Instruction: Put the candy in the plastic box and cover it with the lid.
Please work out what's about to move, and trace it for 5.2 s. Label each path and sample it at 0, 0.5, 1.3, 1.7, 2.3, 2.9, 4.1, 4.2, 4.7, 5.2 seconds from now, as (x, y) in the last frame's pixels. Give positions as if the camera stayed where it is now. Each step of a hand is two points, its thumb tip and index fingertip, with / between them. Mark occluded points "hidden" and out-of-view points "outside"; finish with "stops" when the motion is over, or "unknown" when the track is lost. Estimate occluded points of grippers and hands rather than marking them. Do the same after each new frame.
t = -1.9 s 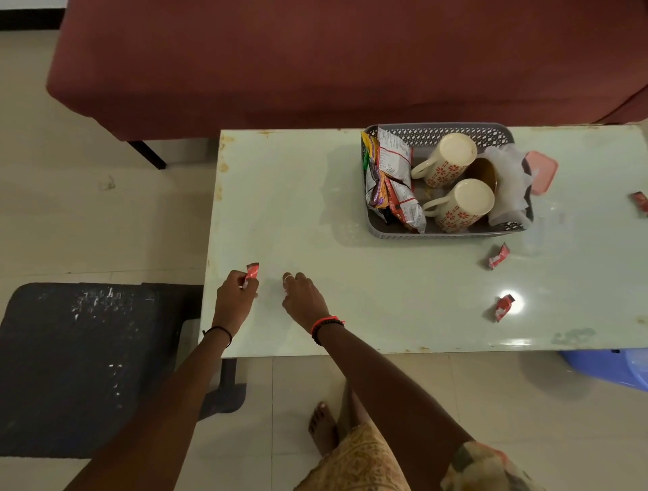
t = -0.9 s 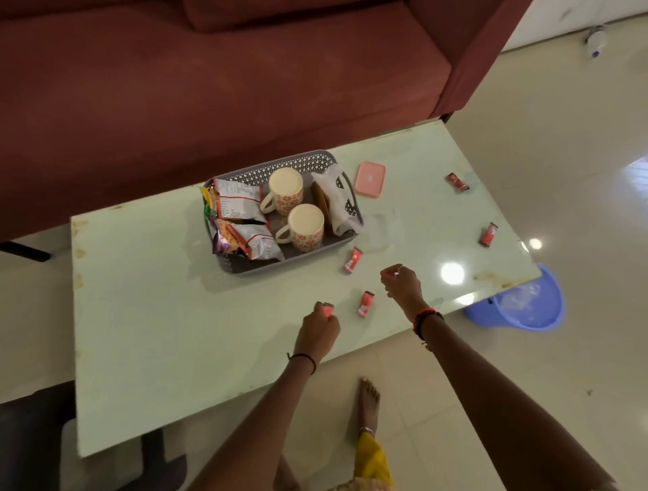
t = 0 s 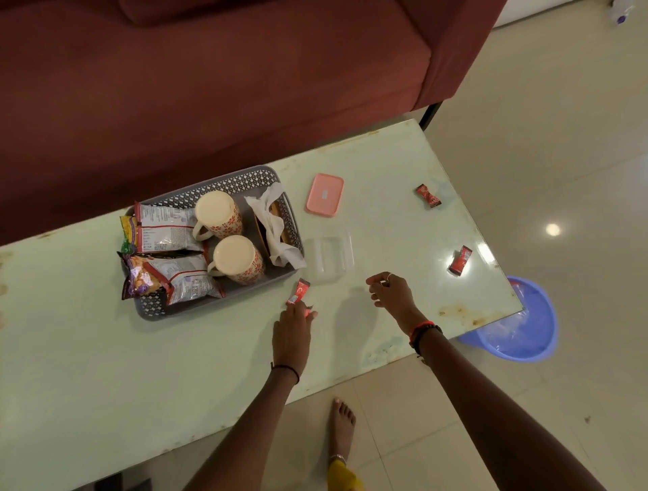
red wrapped candy: (308, 313) (289, 290) hidden hidden hidden hidden hidden hidden hidden hidden
red wrapped candy: (299, 293) (301, 290) (304, 288) (297, 281) (327, 255) hidden hidden hidden hidden hidden
red wrapped candy: (461, 260) (465, 255) (391, 244) (327, 242) (327, 242) hidden hidden hidden hidden hidden
red wrapped candy: (428, 195) (428, 195) (428, 195) (428, 195) (428, 195) (428, 195) (342, 235) (340, 237) hidden hidden
left hand: (314, 312)/(305, 309) (298, 291)/(283, 288) (313, 288)/(305, 294) (306, 278)/(299, 282) (335, 245)/(328, 254) (326, 241)/(333, 237) (322, 260)/(328, 258) (324, 262)/(328, 261) (322, 279)/(323, 279) (315, 285)/(316, 289)
right hand: (378, 287)/(368, 285) (455, 255)/(469, 258) (393, 235)/(397, 239) (336, 240)/(337, 237) (372, 235)/(364, 232) (399, 236)/(391, 233) (341, 238)/(346, 240) (332, 245)/(337, 246) (327, 197)/(341, 183) (318, 201)/(335, 173)

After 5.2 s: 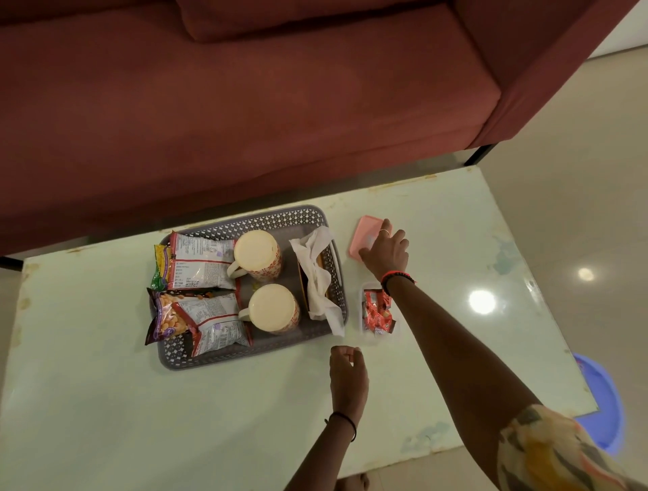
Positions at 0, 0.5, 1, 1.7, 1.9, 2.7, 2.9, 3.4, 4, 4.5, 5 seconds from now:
clear plastic box: (378, 312) (378, 312) (378, 312) (378, 312) (378, 312) (383, 318) (379, 315) (382, 316) (393, 302) (371, 271) (362, 262)
pink plastic lid: (368, 238) (375, 240) (390, 293) (382, 308) (382, 308) (384, 314) (380, 311) (382, 312) (393, 298) (371, 266) (362, 257)
left hand: (357, 350)/(358, 353) (358, 349)/(358, 352) (348, 346)/(351, 335) (360, 331)/(361, 328) (359, 331)/(359, 329) (356, 331)/(356, 327) (356, 330)/(354, 328) (360, 332)/(358, 333) (381, 322)/(370, 321) (372, 311)/(370, 311) (373, 316)/(376, 312)
right hand: (367, 248)/(388, 219) (353, 257)/(383, 220) (370, 317)/(398, 280) (377, 323)/(390, 295) (380, 326)/(389, 296) (396, 335)/(399, 331) (394, 345)/(396, 338) (399, 347)/(402, 339) (414, 326)/(414, 318) (396, 288)/(395, 280) (393, 275)/(389, 273)

